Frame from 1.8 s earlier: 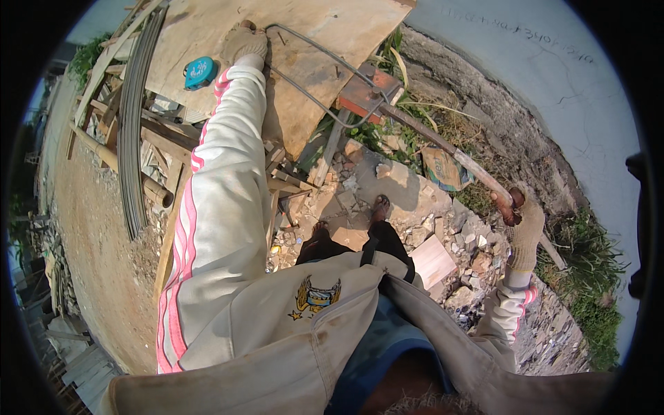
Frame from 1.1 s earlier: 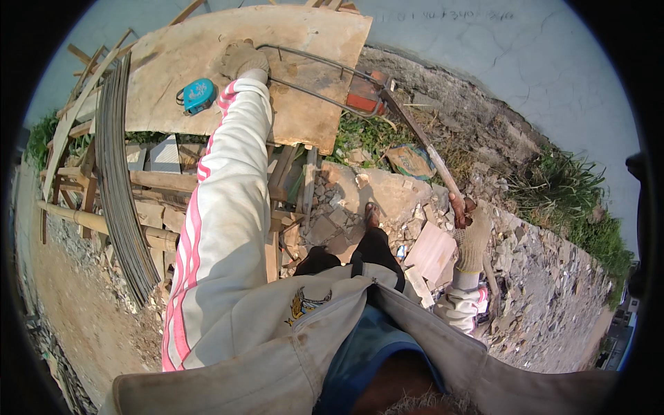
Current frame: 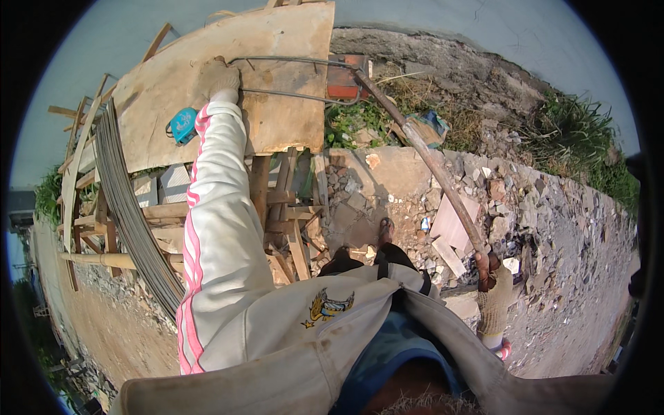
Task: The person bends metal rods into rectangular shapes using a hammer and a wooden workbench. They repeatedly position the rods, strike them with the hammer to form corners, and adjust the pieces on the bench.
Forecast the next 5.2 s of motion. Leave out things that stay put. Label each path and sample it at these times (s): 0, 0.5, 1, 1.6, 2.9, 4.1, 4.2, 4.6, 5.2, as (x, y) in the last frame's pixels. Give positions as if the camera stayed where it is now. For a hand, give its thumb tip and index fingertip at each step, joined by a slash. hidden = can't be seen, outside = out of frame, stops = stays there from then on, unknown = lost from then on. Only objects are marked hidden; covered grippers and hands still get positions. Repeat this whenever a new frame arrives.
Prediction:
rectangular bent steel rod: (296, 79) (304, 73) (304, 70) (298, 71) (298, 68) (304, 100) (309, 118) (319, 141) (324, 147)
long rusty metal bending bar: (427, 158) (439, 164) (391, 181) (362, 187) (504, 184) (438, 69) (423, 65) (382, 62) (410, 61)
left hand: (231, 65)/(222, 62) (233, 63)/(228, 57) (238, 61)/(230, 57) (256, 71)/(235, 63) (219, 71)/(218, 62) (199, 162)/(214, 159) (224, 194)/(225, 184) (281, 224)/(274, 211) (293, 226)/(284, 220)
right hand: (480, 253)/(486, 267) (485, 270)/(486, 287) (405, 293)/(396, 304) (341, 288)/(341, 290) (436, 261)/(437, 274) (432, 124)/(439, 129) (424, 121)/(428, 124) (399, 109)/(405, 121) (418, 104)/(420, 116)

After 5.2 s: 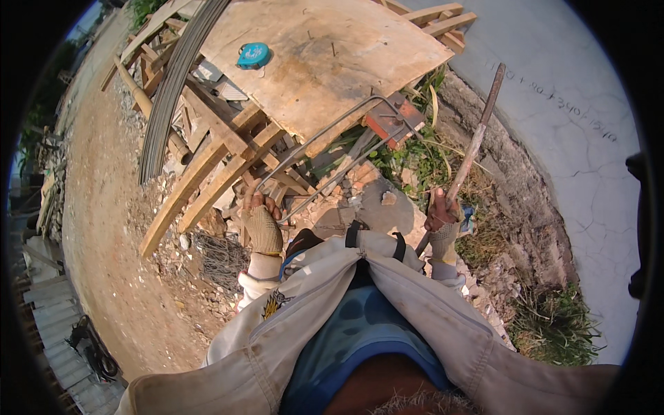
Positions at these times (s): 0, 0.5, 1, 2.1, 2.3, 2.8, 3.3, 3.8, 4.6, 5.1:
long rusty metal bending bar: (470, 154) (485, 156) (454, 163) (480, 169) (483, 164) (486, 154) (486, 159) (469, 200) (450, 218) (423, 223)
left hand: (256, 189)/(258, 179) (257, 178)/(260, 174) (256, 180)/(261, 184) (253, 181)/(260, 180) (253, 182)/(261, 182) (252, 182)/(260, 180) (254, 180)/(262, 182) (257, 179)/(262, 176) (269, 170)/(274, 180) (283, 170)/(285, 180)
right hand: (441, 191)/(434, 201) (451, 203)/(450, 207) (457, 235)/(459, 237) (524, 188)/(528, 201) (524, 179)/(532, 188) (526, 160)/(538, 163) (527, 168)/(535, 172) (501, 237)/(506, 241) (451, 262)/(461, 280) (403, 275)/(413, 294)

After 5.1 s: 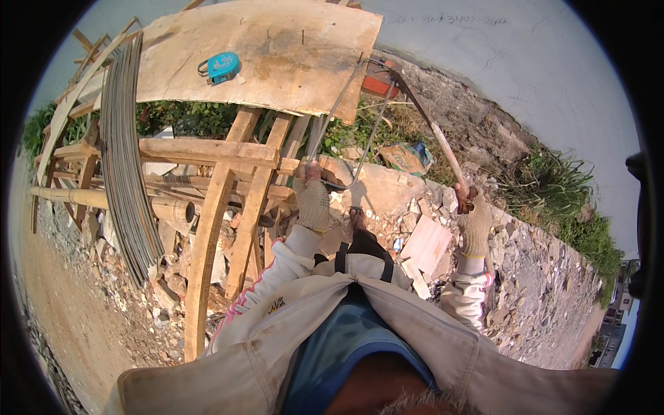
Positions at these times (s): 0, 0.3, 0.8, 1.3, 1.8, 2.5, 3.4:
long rusty metal bending bar: (441, 143) (455, 155) (460, 161) (447, 173) (439, 180) (380, 180) (422, 189)
left hand: (313, 161)/(319, 171) (311, 158)/(321, 167) (304, 156)/(313, 164) (305, 154)/(312, 161) (317, 152)/(322, 161) (320, 156)/(328, 162) (323, 154)/(329, 160)
right hand: (456, 187)/(468, 200) (487, 221)/(486, 234) (501, 236)/(496, 250) (476, 257)/(471, 273) (470, 267)/(456, 288) (367, 272)/(354, 295) (392, 290)/(389, 298)

